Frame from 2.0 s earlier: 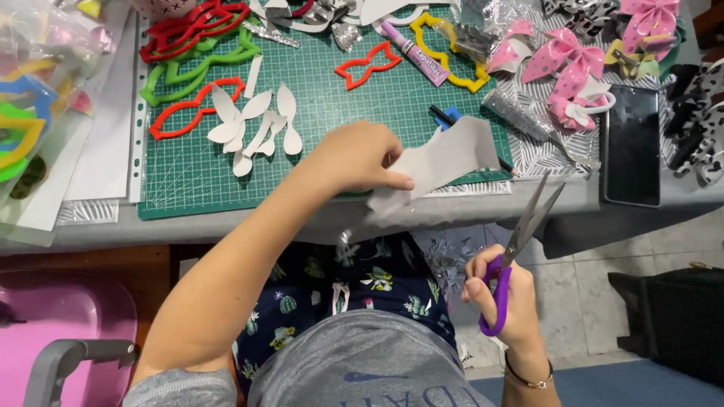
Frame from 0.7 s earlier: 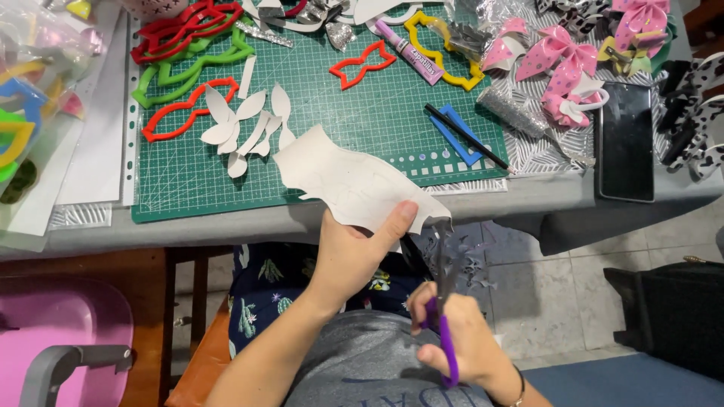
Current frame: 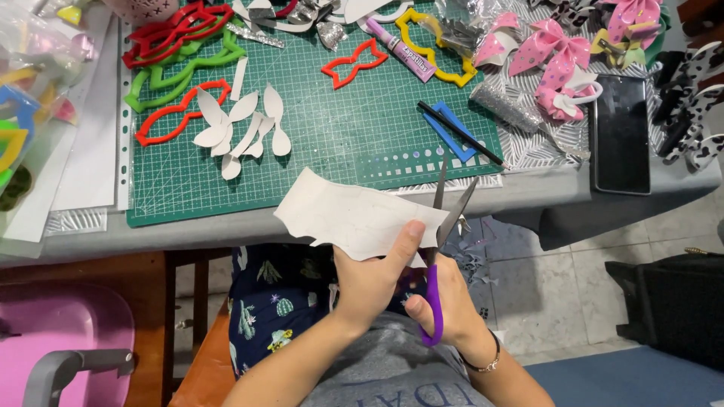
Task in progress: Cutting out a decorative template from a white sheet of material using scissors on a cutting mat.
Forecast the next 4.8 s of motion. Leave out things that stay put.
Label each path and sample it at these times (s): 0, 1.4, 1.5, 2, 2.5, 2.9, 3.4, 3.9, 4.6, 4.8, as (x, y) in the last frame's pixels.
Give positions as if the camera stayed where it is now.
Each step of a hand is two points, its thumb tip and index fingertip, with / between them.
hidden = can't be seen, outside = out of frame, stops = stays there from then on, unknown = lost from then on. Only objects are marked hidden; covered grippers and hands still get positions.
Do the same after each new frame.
purple-handled scissors: (433, 256) (433, 266) (433, 266) (432, 266) (434, 268) stops
white sheet with traced outlines: (356, 217) (366, 154) (365, 154) (365, 156) (373, 155) (375, 155) (387, 156) (392, 158) (411, 167) (411, 167)
left hand: (417, 227)/(409, 220) (412, 231)/(382, 197) (412, 231)/(384, 195) (411, 230)/(382, 198) (414, 237)/(383, 198) (413, 240)/(380, 207) (417, 245)/(371, 210) (414, 251)/(379, 209) (418, 263)/(393, 218) (418, 263)/(391, 220)
right hand: (409, 301)/(404, 284) (425, 321)/(421, 297) (424, 321)/(423, 297) (423, 317)/(423, 299) (428, 325)/(429, 303) (426, 325)/(434, 307) (427, 329)/(429, 304) (427, 332)/(438, 311) (442, 337)/(435, 309) (438, 335)/(442, 309)

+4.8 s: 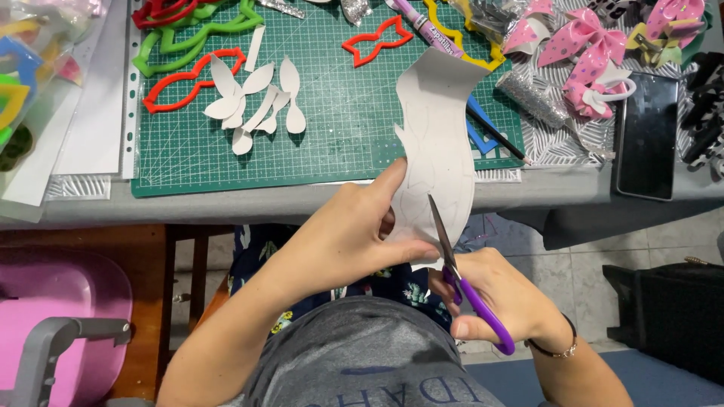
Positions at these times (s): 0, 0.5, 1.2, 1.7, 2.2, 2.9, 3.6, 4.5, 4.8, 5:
white sheet with traced outlines: (437, 155) (437, 155) (421, 164) (416, 164) (417, 163) (412, 181) (408, 180) (414, 184) stops
left hand: (436, 256)/(411, 209) (438, 259)/(404, 213) (435, 237)/(397, 209) (433, 234)/(413, 188) (432, 213)/(413, 167) (435, 225)/(410, 186) (433, 223)/(405, 183) (436, 229)/(404, 167) stops
right hand: (455, 330)/(454, 303) (449, 327)/(457, 305) (420, 303)/(424, 299) (417, 295)/(441, 297) (414, 292)/(439, 296) (422, 298)/(421, 296) (415, 292)/(419, 285) (418, 294)/(425, 297) (423, 297)/(432, 300) (425, 296)/(431, 298)

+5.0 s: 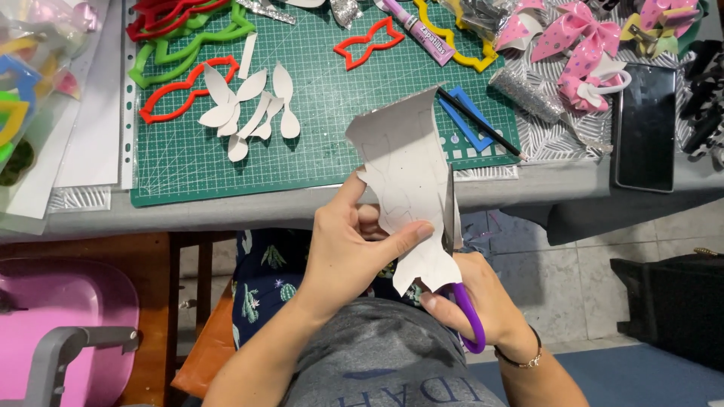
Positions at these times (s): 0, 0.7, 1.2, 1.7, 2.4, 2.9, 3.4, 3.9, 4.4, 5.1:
purple-handled scissors: (450, 256) (451, 256) (452, 256) (456, 247) (441, 242) (444, 239) (445, 245) (444, 242) (443, 243) (422, 243)
white sheet with traced outlines: (412, 187) (415, 192) (421, 194) (439, 178) (467, 173) (459, 189) (460, 194) (455, 194) (445, 193) (435, 194)
left hand: (427, 231)/(400, 173) (428, 234)/(406, 167) (432, 237)/(413, 172) (440, 244)/(421, 184) (419, 207)/(412, 226) (404, 207)/(403, 219) (395, 214)/(395, 226) (399, 221)/(402, 227) stops
right hand: (424, 296)/(430, 297) (425, 296)/(440, 295) (428, 295)/(431, 291) (426, 281)/(445, 284) (407, 274)/(427, 270) (425, 286)/(445, 274) (429, 290)/(456, 276) (429, 294)/(454, 279) (428, 287)/(455, 279) (405, 291)/(421, 279)

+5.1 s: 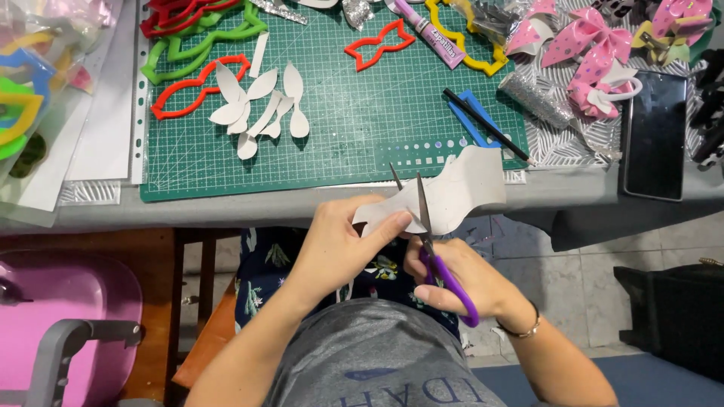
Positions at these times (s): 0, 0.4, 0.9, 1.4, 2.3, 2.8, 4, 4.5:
white sheet with traced outlines: (442, 196) (437, 195) (436, 194) (436, 194) (440, 211) (414, 209) (421, 189) (422, 190)
left hand: (408, 219)/(404, 228) (409, 224)/(408, 232) (411, 221)/(409, 230) (411, 225)/(410, 232) (394, 203)/(394, 197) (392, 210)/(386, 226) (396, 194)/(398, 201) (404, 196)/(402, 208)
right hand: (409, 292)/(425, 280) (389, 289)/(400, 277) (389, 277)/(401, 280) (390, 277)/(407, 280) (387, 289)/(408, 285) (402, 296)/(420, 288) (394, 278)/(400, 268) (401, 278)/(415, 272)

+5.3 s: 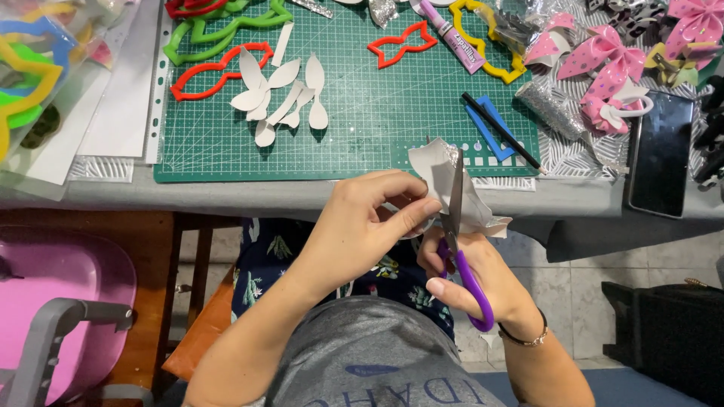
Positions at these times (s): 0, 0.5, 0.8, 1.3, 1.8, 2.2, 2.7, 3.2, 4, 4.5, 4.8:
purple-handled scissors: (452, 239) (450, 239) (439, 232) (431, 229) (434, 230) (435, 224) (442, 229) (449, 234) (452, 241) stops
white sheet with traced outlines: (454, 190) (456, 191) (448, 188) (425, 191) (410, 177) (434, 179) (441, 185) (446, 192) (449, 205) stops
left hand: (436, 198)/(427, 214) (436, 196)/(432, 206) (423, 188)/(425, 194) (394, 182)/(400, 179) (389, 169)/(395, 168) (416, 188)/(420, 194) (419, 196)/(426, 203) (426, 200)/(430, 206) (426, 207)/(432, 213) stops
right hand: (423, 284)/(436, 275) (416, 275)/(430, 270) (406, 268)/(421, 258) (413, 264)/(434, 246) (421, 266)/(444, 256) (411, 274)/(421, 264) (416, 282)/(425, 263) (427, 284)/(441, 276) (430, 294)/(446, 281) (430, 288)/(447, 277) (429, 288)/(448, 277)

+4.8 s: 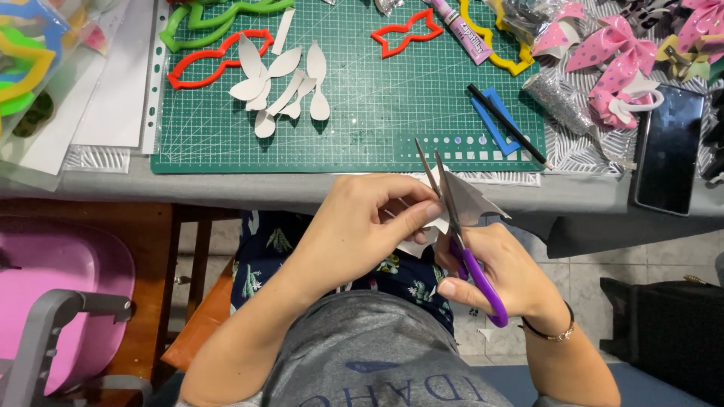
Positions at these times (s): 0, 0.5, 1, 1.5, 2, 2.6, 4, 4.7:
purple-handled scissors: (458, 234) (456, 233) (442, 226) (442, 224) (441, 223) (443, 224) (443, 222) (451, 228)
left hand: (435, 205)/(442, 209) (433, 200)/(436, 200) (436, 197)/(436, 199) (434, 195)/(435, 198) (436, 187)/(430, 192) (440, 186)/(435, 189) (439, 185)/(437, 186) (440, 187)/(437, 198)
right hand: (432, 283)/(452, 273) (432, 281)/(454, 273) (406, 275)/(420, 262) (409, 268)/(425, 262) (406, 275)/(420, 259) (407, 271)/(421, 261) (408, 281)/(416, 257) (424, 279)/(441, 270)

